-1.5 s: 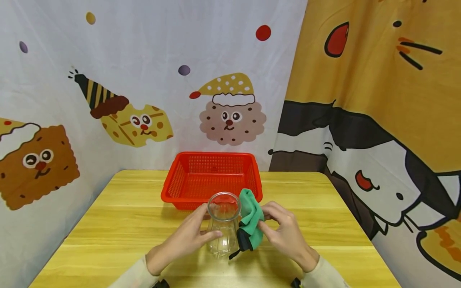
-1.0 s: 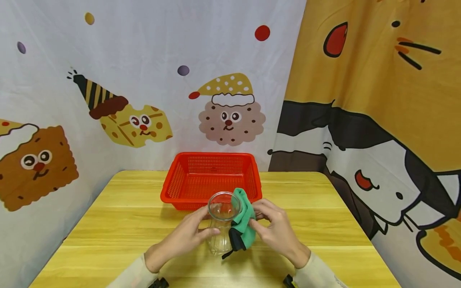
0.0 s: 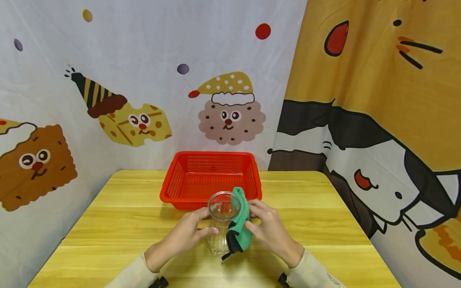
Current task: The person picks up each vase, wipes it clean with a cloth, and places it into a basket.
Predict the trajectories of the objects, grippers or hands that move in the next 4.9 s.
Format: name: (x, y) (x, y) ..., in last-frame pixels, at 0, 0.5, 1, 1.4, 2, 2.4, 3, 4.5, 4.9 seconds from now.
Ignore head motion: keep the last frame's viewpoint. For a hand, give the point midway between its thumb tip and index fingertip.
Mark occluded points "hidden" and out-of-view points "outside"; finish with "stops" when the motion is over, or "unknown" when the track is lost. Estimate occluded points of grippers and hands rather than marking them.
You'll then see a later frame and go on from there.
green cloth with black trim: (240, 222) (240, 224) (241, 229) (242, 233) (245, 240) (245, 241) (245, 242) (242, 231) (242, 228)
right hand: (241, 216) (239, 221) (240, 224) (242, 228) (244, 239) (245, 241) (245, 243) (241, 227) (243, 222)

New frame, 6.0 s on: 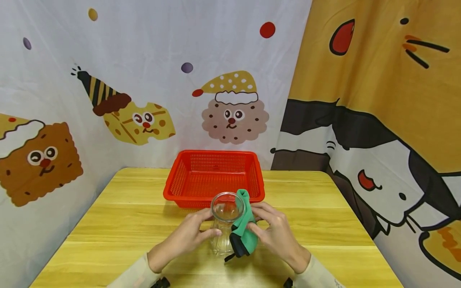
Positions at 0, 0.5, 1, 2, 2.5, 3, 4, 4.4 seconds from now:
green cloth with black trim: (245, 224) (245, 225) (245, 229) (247, 236) stops
right hand: (246, 218) (244, 220) (244, 225) (249, 236) (251, 238) (249, 239) (245, 235) (247, 231)

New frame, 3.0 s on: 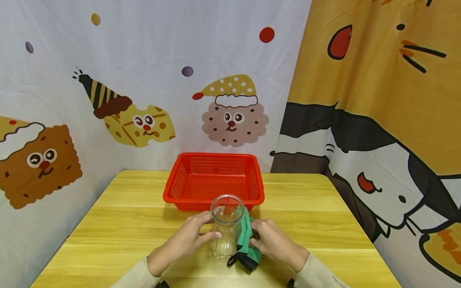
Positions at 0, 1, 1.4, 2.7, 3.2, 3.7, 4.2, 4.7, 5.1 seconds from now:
green cloth with black trim: (248, 242) (248, 239) (247, 239) (247, 228) (246, 228) (245, 229) (246, 231) (247, 236) (248, 241)
right hand: (249, 242) (245, 237) (246, 234) (251, 223) (249, 223) (246, 226) (247, 230) (249, 234) (250, 239)

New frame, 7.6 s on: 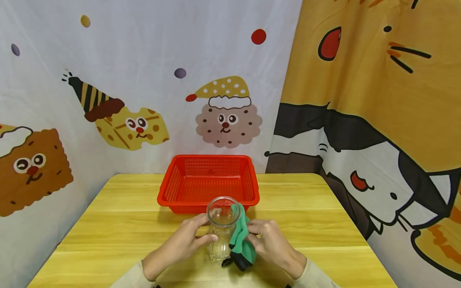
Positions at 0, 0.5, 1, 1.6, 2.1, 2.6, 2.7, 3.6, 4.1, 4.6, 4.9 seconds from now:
green cloth with black trim: (242, 238) (240, 233) (241, 229) (241, 228) (245, 226) (248, 225) (249, 224) (247, 224) (244, 226) (240, 225) (239, 226)
right hand: (243, 235) (242, 231) (243, 225) (245, 223) (250, 221) (255, 221) (255, 221) (253, 220) (249, 221) (242, 218) (241, 219)

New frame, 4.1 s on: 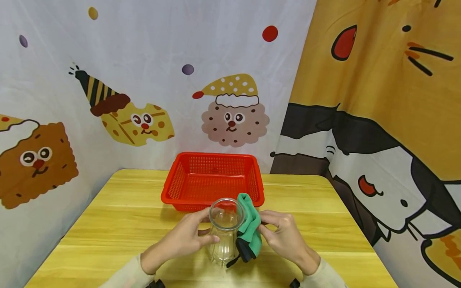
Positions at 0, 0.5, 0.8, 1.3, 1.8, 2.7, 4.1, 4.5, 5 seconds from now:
green cloth with black trim: (249, 228) (244, 227) (244, 228) (243, 228) (243, 230) (246, 241) (247, 246) (248, 246) (246, 241)
right hand: (254, 223) (247, 219) (246, 220) (244, 222) (243, 226) (244, 239) (246, 245) (247, 243) (247, 238)

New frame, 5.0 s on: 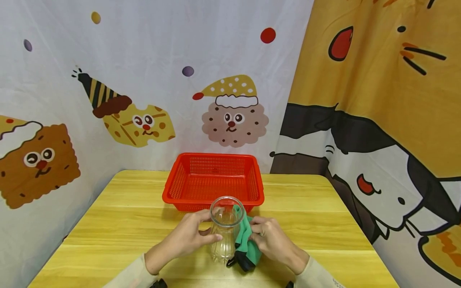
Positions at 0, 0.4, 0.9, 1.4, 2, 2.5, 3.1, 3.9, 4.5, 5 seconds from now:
green cloth with black trim: (246, 239) (244, 234) (244, 229) (244, 229) (244, 231) (246, 239) (248, 244) (247, 244) (246, 241) (245, 237)
right hand: (247, 237) (246, 229) (246, 222) (245, 222) (244, 227) (246, 236) (251, 243) (248, 242) (246, 239) (244, 233)

